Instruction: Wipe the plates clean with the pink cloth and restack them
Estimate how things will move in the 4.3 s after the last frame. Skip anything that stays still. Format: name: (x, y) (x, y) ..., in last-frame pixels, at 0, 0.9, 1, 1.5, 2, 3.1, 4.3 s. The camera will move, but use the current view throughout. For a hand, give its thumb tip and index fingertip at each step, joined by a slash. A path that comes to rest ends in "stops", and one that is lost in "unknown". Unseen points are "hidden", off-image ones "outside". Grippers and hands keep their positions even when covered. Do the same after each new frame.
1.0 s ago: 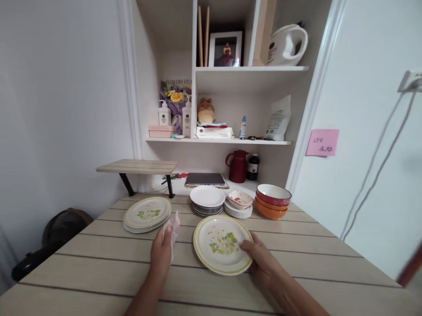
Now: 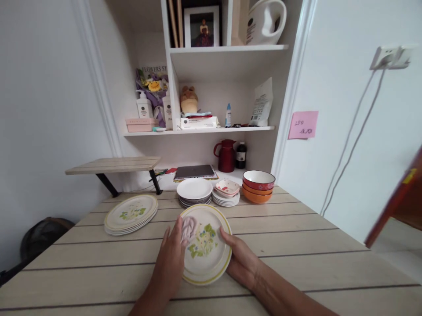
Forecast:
yellow-rimmed floral plate: (203, 244) (198, 253) (197, 258) (205, 242) (201, 240) (207, 230) (203, 245)
pink cloth: (188, 231) (216, 228) (214, 217) (194, 220) (196, 208) (208, 236) (180, 225)
left hand: (182, 241)/(182, 218) (203, 238)/(218, 218) (201, 227)/(215, 207) (184, 235)/(192, 216) (198, 221)/(199, 204) (217, 262)/(231, 240) (181, 237)/(190, 221)
right hand: (218, 228)/(203, 230) (220, 221)/(197, 230) (219, 222)/(197, 232) (224, 217)/(201, 224) (219, 220)/(199, 224) (227, 213)/(208, 218) (220, 219)/(203, 224)

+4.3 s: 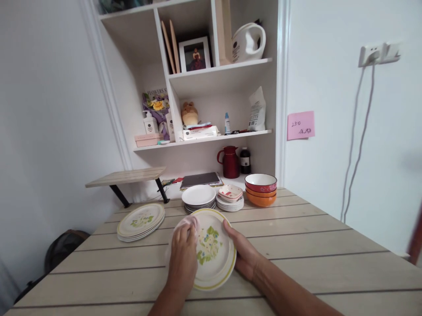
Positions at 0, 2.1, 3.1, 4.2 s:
yellow-rimmed floral plate: (206, 248) (210, 242) (212, 243) (221, 255)
pink cloth: (185, 230) (209, 246) (199, 264) (214, 229)
left hand: (186, 242)/(195, 226) (180, 221)/(189, 216) (195, 231)/(210, 234) (194, 229)/(216, 229)
right hand: (222, 222)/(206, 228) (229, 218)/(210, 227) (207, 267)/(201, 239) (217, 234)/(215, 224)

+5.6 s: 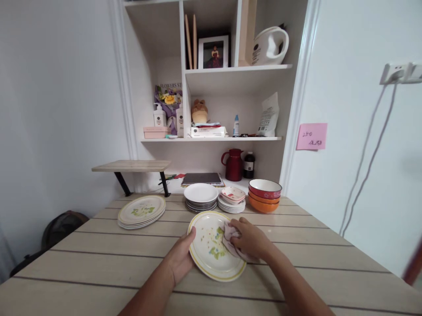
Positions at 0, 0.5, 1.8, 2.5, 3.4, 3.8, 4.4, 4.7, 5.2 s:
yellow-rimmed floral plate: (217, 245) (221, 249) (218, 246) (221, 251) (223, 253) (217, 247) (220, 249) (218, 247) (217, 246)
pink cloth: (231, 237) (204, 239) (230, 261) (219, 227) (223, 229) (234, 247) (228, 235) (249, 263) (227, 255)
left hand: (199, 228)/(209, 226) (193, 221)/(215, 225) (190, 223)/(213, 226) (198, 224)/(216, 226) (204, 229)/(215, 226) stops
right hand: (236, 242)/(229, 230) (209, 245)/(201, 230) (229, 254)/(216, 248) (227, 228)/(218, 214) (222, 226)/(216, 216) (231, 240)/(226, 235) (227, 228)/(222, 222) (234, 249)/(232, 245) (216, 241)/(214, 234)

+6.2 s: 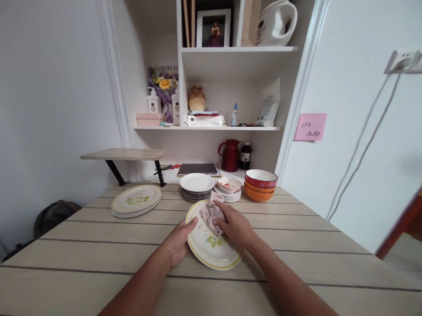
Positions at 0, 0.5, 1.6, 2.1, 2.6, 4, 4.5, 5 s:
yellow-rimmed floral plate: (214, 234) (219, 242) (209, 233) (210, 237) (207, 232) (210, 234) stops
pink cloth: (212, 215) (199, 216) (220, 246) (197, 207) (219, 245) (205, 215) (200, 249) (212, 219)
left hand: (202, 219)/(207, 217) (207, 229)/(209, 218) (195, 218)/(203, 216) (180, 213)/(202, 210) (179, 214)/(202, 212) (187, 214)/(200, 211) (180, 213)/(204, 212) (184, 214)/(203, 212)
right hand: (216, 221)/(214, 203) (206, 225)/(197, 211) (227, 258)/(217, 247) (202, 217)/(194, 204) (224, 252)/(214, 241) (208, 218)/(204, 203) (204, 257)/(194, 235) (216, 227)/(210, 212)

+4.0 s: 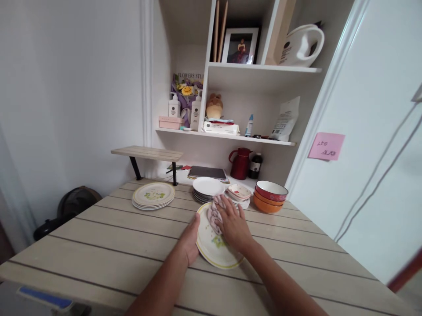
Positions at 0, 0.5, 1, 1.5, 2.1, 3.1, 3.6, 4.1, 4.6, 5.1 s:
pink cloth: (216, 218) (212, 248) (223, 222) (205, 232) (233, 245) (227, 220) (222, 246) (217, 210) (235, 243) (214, 210)
right hand: (219, 221)/(216, 206) (215, 255)/(206, 234) (227, 230)/(221, 215) (206, 241)/(199, 221) (236, 255)/(227, 238) (229, 230)/(222, 222) (227, 258)/(216, 251) (214, 222)/(210, 209) (235, 250)/(226, 240) (213, 228)/(208, 211)

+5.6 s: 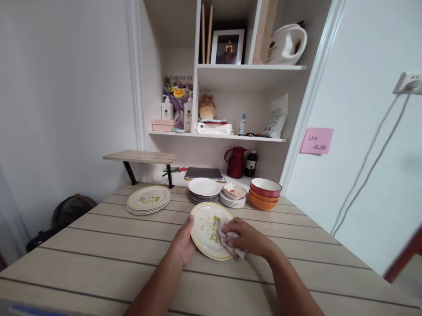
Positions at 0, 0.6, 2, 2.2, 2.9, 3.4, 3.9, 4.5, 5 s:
yellow-rimmed floral plate: (214, 231) (219, 234) (213, 233) (211, 232) (220, 243) stops
pink cloth: (229, 239) (203, 214) (224, 226) (226, 242) (224, 222) (219, 238) (205, 235) (223, 248) (214, 219)
left hand: (196, 216)/(203, 214) (201, 218)/(206, 213) (198, 218)/(202, 215) (196, 218)/(200, 215) (204, 219)/(211, 218) stops
right hand: (230, 244)/(221, 234) (208, 238)/(199, 219) (223, 227)/(223, 219) (224, 246)/(222, 234) (223, 225)/(223, 216) (219, 240)/(217, 231) (204, 235)/(200, 224) (222, 251)/(214, 239) (213, 223)/(212, 214)

